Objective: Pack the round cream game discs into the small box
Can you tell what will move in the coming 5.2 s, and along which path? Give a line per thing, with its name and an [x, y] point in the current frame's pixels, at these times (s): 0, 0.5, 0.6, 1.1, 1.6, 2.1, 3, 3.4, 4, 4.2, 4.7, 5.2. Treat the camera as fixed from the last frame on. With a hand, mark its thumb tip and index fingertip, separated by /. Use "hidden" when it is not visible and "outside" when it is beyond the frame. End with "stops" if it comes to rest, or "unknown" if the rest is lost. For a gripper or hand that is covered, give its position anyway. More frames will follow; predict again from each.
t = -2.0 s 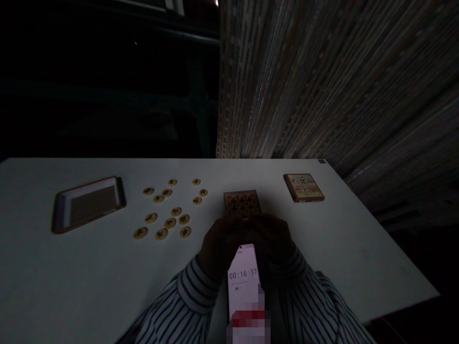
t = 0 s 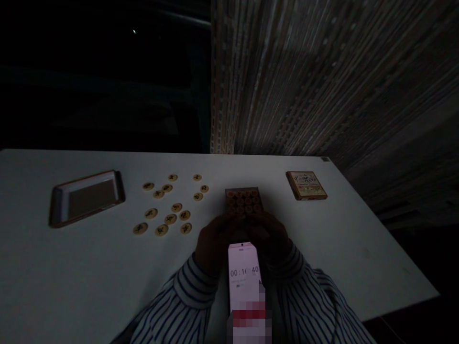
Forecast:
left hand: [237, 222]/[238, 217] [228, 219]/[229, 212] stops
right hand: [248, 229]/[245, 221] [256, 219]/[257, 209] [255, 219]/[257, 208] [253, 220]/[255, 210] [253, 220]/[255, 210] [252, 220]/[252, 210] [253, 219]/[253, 213] [253, 220]/[253, 211] [254, 220]/[254, 212] [254, 220]/[254, 212] [259, 222]/[260, 206] [260, 222]/[260, 206]

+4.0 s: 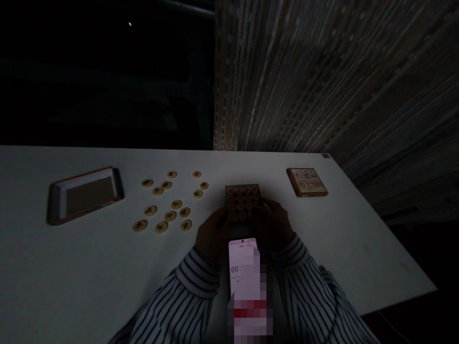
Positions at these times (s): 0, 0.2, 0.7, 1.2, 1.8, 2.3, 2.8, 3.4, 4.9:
round cream game disc: [186, 225] [186, 225] [186, 225] [186, 225] [186, 225] hidden hidden hidden [205, 223]
left hand: [229, 217]/[232, 208] [229, 217]/[232, 209] [230, 218]/[231, 208] [230, 219]/[231, 208] [227, 219]/[229, 208] [193, 222]/[190, 209] [188, 233]/[188, 218] [186, 230]/[187, 217] [211, 225]/[210, 215]
right hand: [254, 217]/[254, 209] [254, 217]/[254, 209] [259, 218]/[260, 203] [260, 218]/[260, 203] [259, 218]/[261, 203] [268, 211]/[265, 206] [254, 217]/[250, 212] [216, 234]/[209, 228] [254, 212]/[249, 209]

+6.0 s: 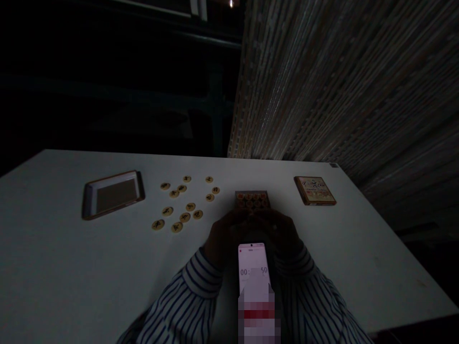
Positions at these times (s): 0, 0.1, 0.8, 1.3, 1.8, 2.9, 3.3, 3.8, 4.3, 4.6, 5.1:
left hand: [250, 224]/[249, 213] [249, 225]/[248, 213] [245, 217]/[250, 212] [243, 217]/[245, 213] [242, 219]/[246, 216] [236, 219]/[237, 216] stops

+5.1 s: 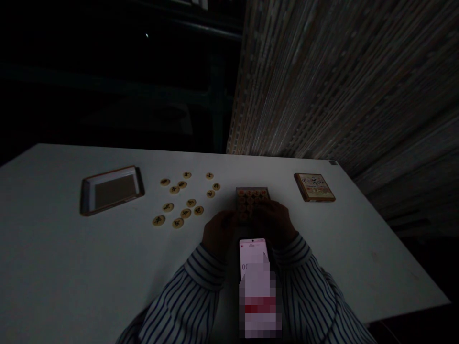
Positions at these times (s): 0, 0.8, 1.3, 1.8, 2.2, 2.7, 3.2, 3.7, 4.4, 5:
right hand: [254, 220]/[254, 210] [261, 217]/[259, 208] [272, 211]/[270, 205] [273, 215]/[272, 208] [272, 217]/[271, 210] [273, 217]/[271, 211] [275, 216]/[274, 210] stops

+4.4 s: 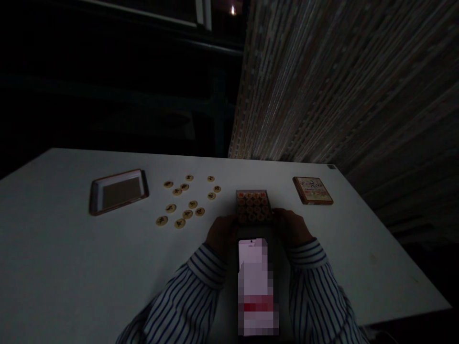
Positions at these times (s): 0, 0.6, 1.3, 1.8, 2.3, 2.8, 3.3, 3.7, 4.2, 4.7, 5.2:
round cream game disc: [180, 224] [180, 224] [180, 224] [180, 224] [180, 224] [180, 224] [179, 225] [179, 222] [188, 222] [205, 223] [224, 217]
left hand: [238, 224]/[243, 218] [238, 225]/[243, 220] [201, 225]/[202, 215] [172, 232]/[169, 221] [176, 234]/[170, 221] [180, 231]/[176, 222] [180, 228]/[178, 223] [181, 226]/[178, 217] [189, 225]/[185, 218] [213, 226]/[209, 216] [231, 220]/[228, 211]
right hand: [275, 219]/[272, 211] [276, 219]/[272, 211] [274, 215]/[270, 209] [254, 229]/[249, 226] [218, 248]/[213, 240] [197, 237]/[196, 230] [201, 237]/[197, 228] [209, 237]/[203, 227] [226, 245]/[218, 234] [241, 234]/[232, 227] [249, 225]/[241, 223]

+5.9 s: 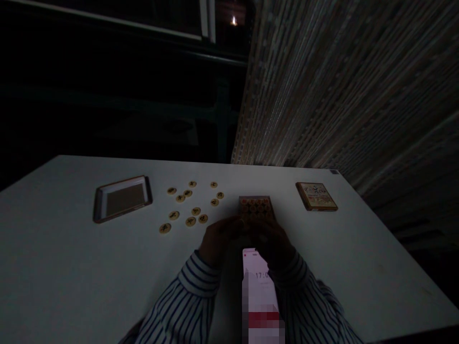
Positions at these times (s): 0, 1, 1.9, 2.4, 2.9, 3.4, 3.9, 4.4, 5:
left hand: [241, 222]/[244, 218] [233, 222]/[236, 221] [233, 223]/[234, 221] [233, 224]/[234, 221] [234, 224]/[235, 222] stops
right hand: [252, 230]/[246, 225] [248, 224]/[247, 219] [247, 225]/[248, 220] [248, 227]/[247, 220] [248, 227]/[247, 221] [249, 228]/[247, 220] [256, 228]/[253, 218] [256, 228]/[253, 218] [267, 227]/[266, 218]

